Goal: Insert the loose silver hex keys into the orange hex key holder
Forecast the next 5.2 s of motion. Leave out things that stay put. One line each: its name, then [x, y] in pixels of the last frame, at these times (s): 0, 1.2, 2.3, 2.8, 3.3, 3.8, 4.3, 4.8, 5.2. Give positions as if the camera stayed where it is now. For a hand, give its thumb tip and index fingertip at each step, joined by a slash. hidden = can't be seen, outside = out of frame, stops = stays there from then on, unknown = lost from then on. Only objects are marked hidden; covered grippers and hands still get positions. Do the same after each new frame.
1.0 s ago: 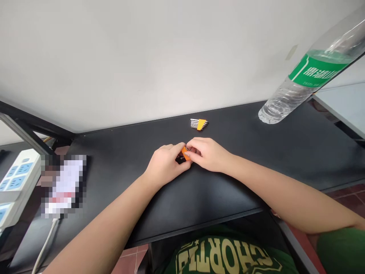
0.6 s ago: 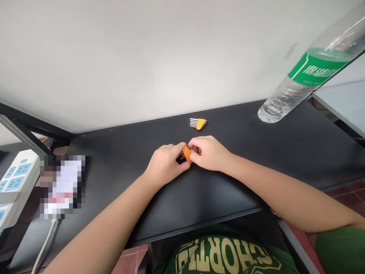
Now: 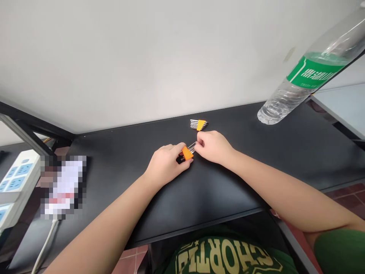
right hand: [200, 145]/[203, 147] [198, 152]/[197, 149] [194, 154]/[188, 155] [206, 140]/[207, 143] [195, 148]/[196, 146] [194, 155]/[191, 150] [194, 154]/[197, 157] [193, 153]/[196, 158] [189, 150]/[190, 154]

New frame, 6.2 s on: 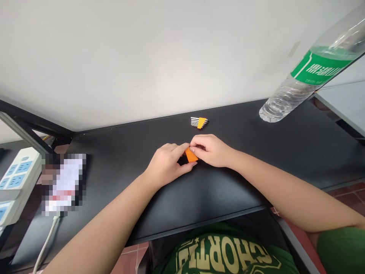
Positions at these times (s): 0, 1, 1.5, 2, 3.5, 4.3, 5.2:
orange hex key holder: [191, 155] [191, 157] [191, 157] [191, 157] [190, 154] [178, 144] [179, 144]
largest silver hex key: [198, 150] [198, 150] [198, 150] [198, 150] [198, 150] [198, 150] [189, 153]
tiny silver hex key: hidden hidden hidden hidden [192, 149] [195, 138] [192, 141]
left hand: [194, 161]/[191, 151] [194, 163]/[190, 154] [194, 163]/[190, 154] [194, 164]/[191, 155] [192, 161]/[192, 143] [178, 143]/[179, 135] [180, 149]/[181, 134]
right hand: [194, 150]/[197, 154] [193, 153]/[196, 156] [194, 152]/[196, 156] [194, 151]/[197, 156] [196, 152]/[200, 155] [205, 139]/[208, 143] [196, 153]/[197, 153]

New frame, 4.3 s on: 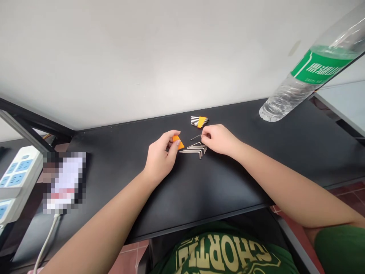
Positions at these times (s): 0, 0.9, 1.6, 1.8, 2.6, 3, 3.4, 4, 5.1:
largest silver hex key: [192, 151] [189, 151] [188, 146] [188, 145] [190, 144] [187, 152] [187, 148] [185, 149] [184, 151]
large silver hex key: [194, 149] [194, 149] [194, 149] [194, 149] [194, 149] [193, 151] [192, 152] [188, 144] [183, 147]
left hand: [178, 142]/[179, 134] [181, 148]/[181, 133] [177, 145]/[176, 131] [178, 145]/[176, 131] [181, 147]/[180, 133] [184, 152]/[185, 136] [178, 149]/[180, 132] stops
right hand: [205, 138]/[208, 142] [196, 152]/[197, 151] [203, 150]/[204, 151] [202, 148]/[202, 149] [201, 143]/[200, 147] [187, 151]/[193, 150] [202, 152]/[203, 154] [202, 145]/[202, 149] [202, 152]/[205, 154]

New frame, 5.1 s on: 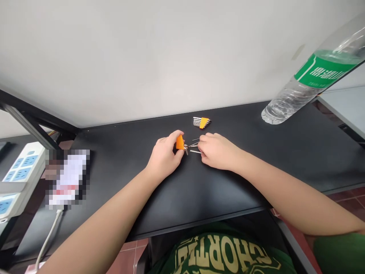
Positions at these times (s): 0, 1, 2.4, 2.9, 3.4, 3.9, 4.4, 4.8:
orange hex key holder: [180, 142] [182, 144] [183, 148] [183, 145] [182, 145] [183, 146] [187, 150] [182, 146]
largest silver hex key: [186, 151] [189, 152] [190, 155] [191, 153] [191, 153] [191, 154] [195, 158] [190, 154]
medium silver hex key: [195, 152] [191, 144] hidden hidden hidden hidden hidden hidden
left hand: [179, 148]/[184, 134] [181, 150]/[185, 137] [183, 152]/[186, 140] [182, 150]/[185, 137] [182, 149]/[185, 137] [182, 150]/[186, 139] [187, 153]/[191, 144] [182, 149]/[185, 138]
right hand: [204, 152]/[207, 155] [202, 145]/[200, 149] [204, 146]/[202, 153] [202, 150]/[190, 150] [203, 149]/[189, 148] [204, 147]/[192, 149] [196, 149]/[194, 151] [207, 148]/[208, 151]

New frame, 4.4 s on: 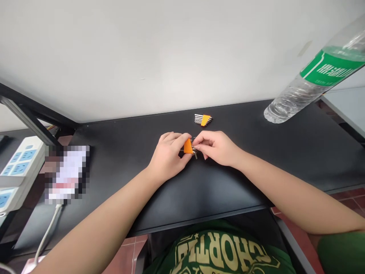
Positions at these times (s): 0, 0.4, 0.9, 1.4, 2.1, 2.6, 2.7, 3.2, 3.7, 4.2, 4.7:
left hand: [188, 150]/[191, 141] [182, 146]/[186, 135] [183, 147]/[187, 136] [183, 148]/[188, 136] [186, 150]/[193, 141] [184, 148]/[190, 138] [183, 148]/[189, 137] [184, 149]/[191, 136] [186, 150]/[192, 139] [189, 153]/[194, 142] [186, 149]/[190, 136]
right hand: [197, 145]/[195, 148] [208, 145]/[209, 148] [211, 148]/[212, 151] [202, 146]/[197, 148] [198, 150]/[191, 151] [207, 142]/[207, 144] [211, 143]/[211, 146] [206, 145]/[205, 147] [206, 143]/[203, 150] [197, 146]/[194, 148] [201, 138]/[200, 140]

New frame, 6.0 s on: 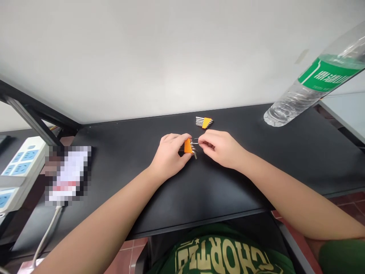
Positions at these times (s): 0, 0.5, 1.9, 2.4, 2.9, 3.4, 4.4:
left hand: [188, 151]/[192, 140] [188, 152]/[192, 140] [190, 153]/[195, 143] [192, 154]/[197, 142] stops
right hand: [204, 144]/[202, 149] [205, 142]/[201, 147] [201, 148]/[198, 149] [202, 145]/[202, 143] [197, 142]/[197, 146] [195, 141]/[203, 148] [209, 146]/[208, 149]

